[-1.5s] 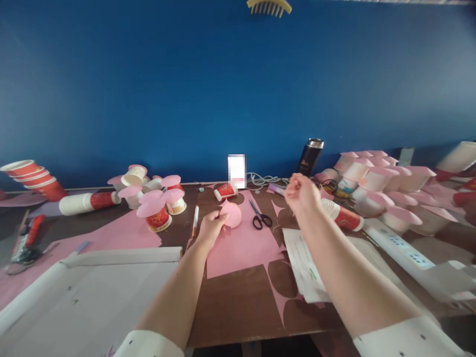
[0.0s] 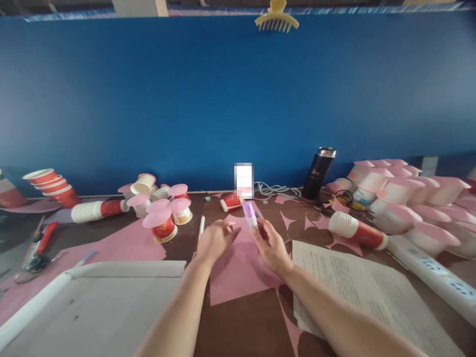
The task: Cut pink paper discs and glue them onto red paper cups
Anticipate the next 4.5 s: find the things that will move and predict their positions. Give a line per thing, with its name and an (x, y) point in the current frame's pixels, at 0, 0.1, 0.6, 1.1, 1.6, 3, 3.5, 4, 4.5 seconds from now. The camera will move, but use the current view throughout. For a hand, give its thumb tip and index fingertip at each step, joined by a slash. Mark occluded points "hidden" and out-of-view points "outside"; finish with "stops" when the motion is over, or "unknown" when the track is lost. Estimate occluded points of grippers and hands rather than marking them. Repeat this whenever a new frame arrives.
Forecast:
purple and white glue stick: (251, 216) (248, 216) (258, 222) (261, 226) (264, 226) (271, 226) (266, 228) (262, 230) (258, 232)
left hand: (238, 230)/(235, 227) (230, 218)/(231, 218) (245, 227)/(243, 221) (252, 234)/(246, 237) (254, 235)/(247, 240) (244, 259)/(248, 250) (251, 264)/(246, 253) (241, 243)/(238, 254) (241, 241)/(243, 243)
right hand: (253, 229)/(251, 222) (253, 231)/(251, 222) (260, 225)/(259, 215) (257, 226)/(256, 233) (260, 223)/(261, 232) (270, 227)/(264, 232) (265, 226)/(258, 232) (258, 232)/(252, 237) (248, 242)/(250, 237)

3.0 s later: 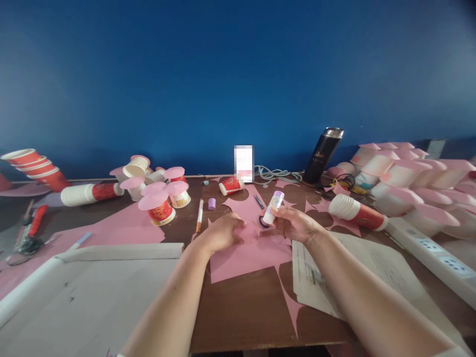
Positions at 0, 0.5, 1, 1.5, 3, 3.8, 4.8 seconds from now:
pink paper disc: (248, 229) (247, 233) (242, 229) (241, 228) (234, 234) (238, 229) (240, 224)
purple and white glue stick: (273, 207) (268, 209) (263, 212) (259, 213) (247, 226) (252, 218) (268, 207)
left hand: (244, 240)/(248, 232) (251, 244)/(246, 235) (241, 225)/(238, 235) (241, 222)/(243, 225) (239, 223)/(241, 230) (241, 222)/(244, 225) (239, 221)/(243, 224)
right hand: (272, 208)/(266, 213) (266, 207)/(259, 213) (259, 214)/(253, 218) (249, 224)/(250, 219) (241, 235)/(248, 234) (243, 228)/(251, 228) (258, 213)/(257, 216)

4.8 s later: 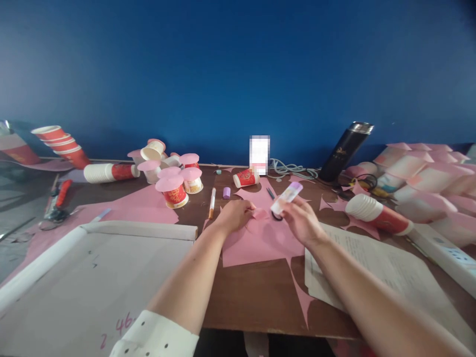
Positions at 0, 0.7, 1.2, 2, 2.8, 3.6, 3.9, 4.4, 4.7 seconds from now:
pink paper disc: (257, 212) (267, 221) stops
purple and white glue stick: (286, 198) (299, 188) (302, 191) (309, 191) (301, 193) (297, 196) (297, 197) (307, 190) (320, 199)
purple glue stick cap: (227, 192) (228, 191) (229, 190) (260, 199) (261, 201) (264, 202) (265, 202) hidden hidden
left hand: (253, 211)/(256, 214) (239, 189)/(240, 187) (231, 189)/(225, 186) (259, 205)/(261, 197) (260, 206)/(262, 198) (261, 207)/(266, 201) (263, 208)/(266, 202) (249, 205)/(251, 205) (248, 208)/(248, 212)
right hand: (276, 204)/(273, 207) (286, 195)/(282, 195) (285, 197)/(282, 197) (280, 200)/(279, 195) (276, 200)/(277, 194) (274, 202)/(272, 198) (272, 205)/(271, 199) (306, 187)/(300, 193) (272, 208)/(275, 212)

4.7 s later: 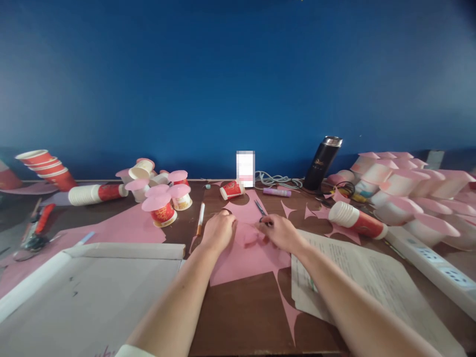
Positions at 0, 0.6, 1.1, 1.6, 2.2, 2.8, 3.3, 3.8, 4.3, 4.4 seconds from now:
pink paper disc: (249, 236) (254, 205) (252, 206) (253, 206) (253, 206) (252, 207) (252, 207) stops
left hand: (234, 222)/(235, 226) (234, 201)/(237, 207) (247, 211)/(246, 215) (248, 212)/(246, 215) (249, 214)/(246, 216) (249, 216)/(245, 216) (251, 215)/(247, 216) stops
right hand: (257, 221)/(261, 224) (265, 206)/(264, 205) (260, 209)/(260, 215) (256, 211)/(260, 222) (257, 210)/(260, 221) (256, 211)/(261, 222) (257, 211)/(261, 223) (254, 213)/(259, 224) stops

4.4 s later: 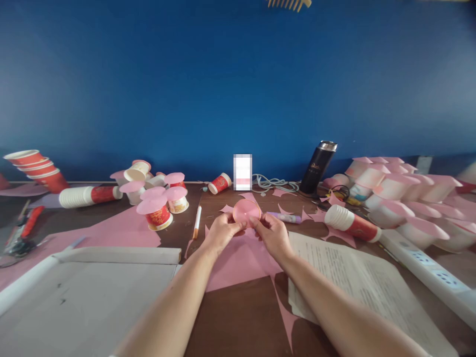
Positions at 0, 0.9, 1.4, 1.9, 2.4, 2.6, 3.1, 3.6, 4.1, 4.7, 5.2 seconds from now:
pink paper disc: (247, 212) (252, 217) (252, 217) (251, 217) (250, 216) (248, 221) (245, 225) (244, 228) (244, 226) stops
left hand: (250, 220)/(246, 218) (255, 226)/(246, 218) (256, 228)/(246, 219) (232, 219)/(243, 215) (228, 203)/(230, 206) (240, 210)/(247, 216) (247, 221)/(249, 224) (246, 223)/(246, 224) (247, 220)/(245, 222) stops
right hand: (251, 217)/(256, 228) (250, 219)/(249, 221) (249, 221)/(248, 222) (263, 210)/(255, 216) (256, 219)/(257, 225) (252, 224)/(251, 227) (249, 228)/(247, 228) (247, 229)/(247, 232) stops

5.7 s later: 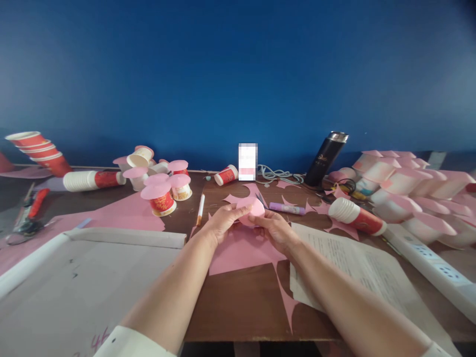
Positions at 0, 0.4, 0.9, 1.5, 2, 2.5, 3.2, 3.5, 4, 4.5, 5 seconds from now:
pink paper disc: (251, 210) (249, 210) (252, 208) (249, 208) (252, 206) (256, 197) (276, 184) (269, 188) (272, 194) (259, 211) (273, 203)
red paper cup: (226, 176) (226, 176) (226, 176) (226, 176) (226, 176) (226, 176) (226, 176) (241, 162) (300, 185) (304, 245) (319, 233)
left hand: (253, 206)/(254, 208) (253, 210)/(251, 209) (242, 196)/(244, 208) (251, 211)/(249, 213) (244, 200)/(241, 206) (233, 196)/(234, 199) (227, 182)/(214, 167) (225, 178)/(217, 172) (225, 200)/(219, 174) (250, 243)/(241, 209) (254, 231)/(242, 202)
right hand: (250, 218)/(250, 219) (250, 218)/(250, 220) (252, 214)/(254, 215) (250, 216)/(249, 218) (254, 211)/(256, 213) (265, 201)/(267, 205) (283, 194)/(280, 196) (278, 195)/(276, 198) (281, 196)/(282, 202) (265, 209)/(262, 198) (283, 204)/(279, 193)

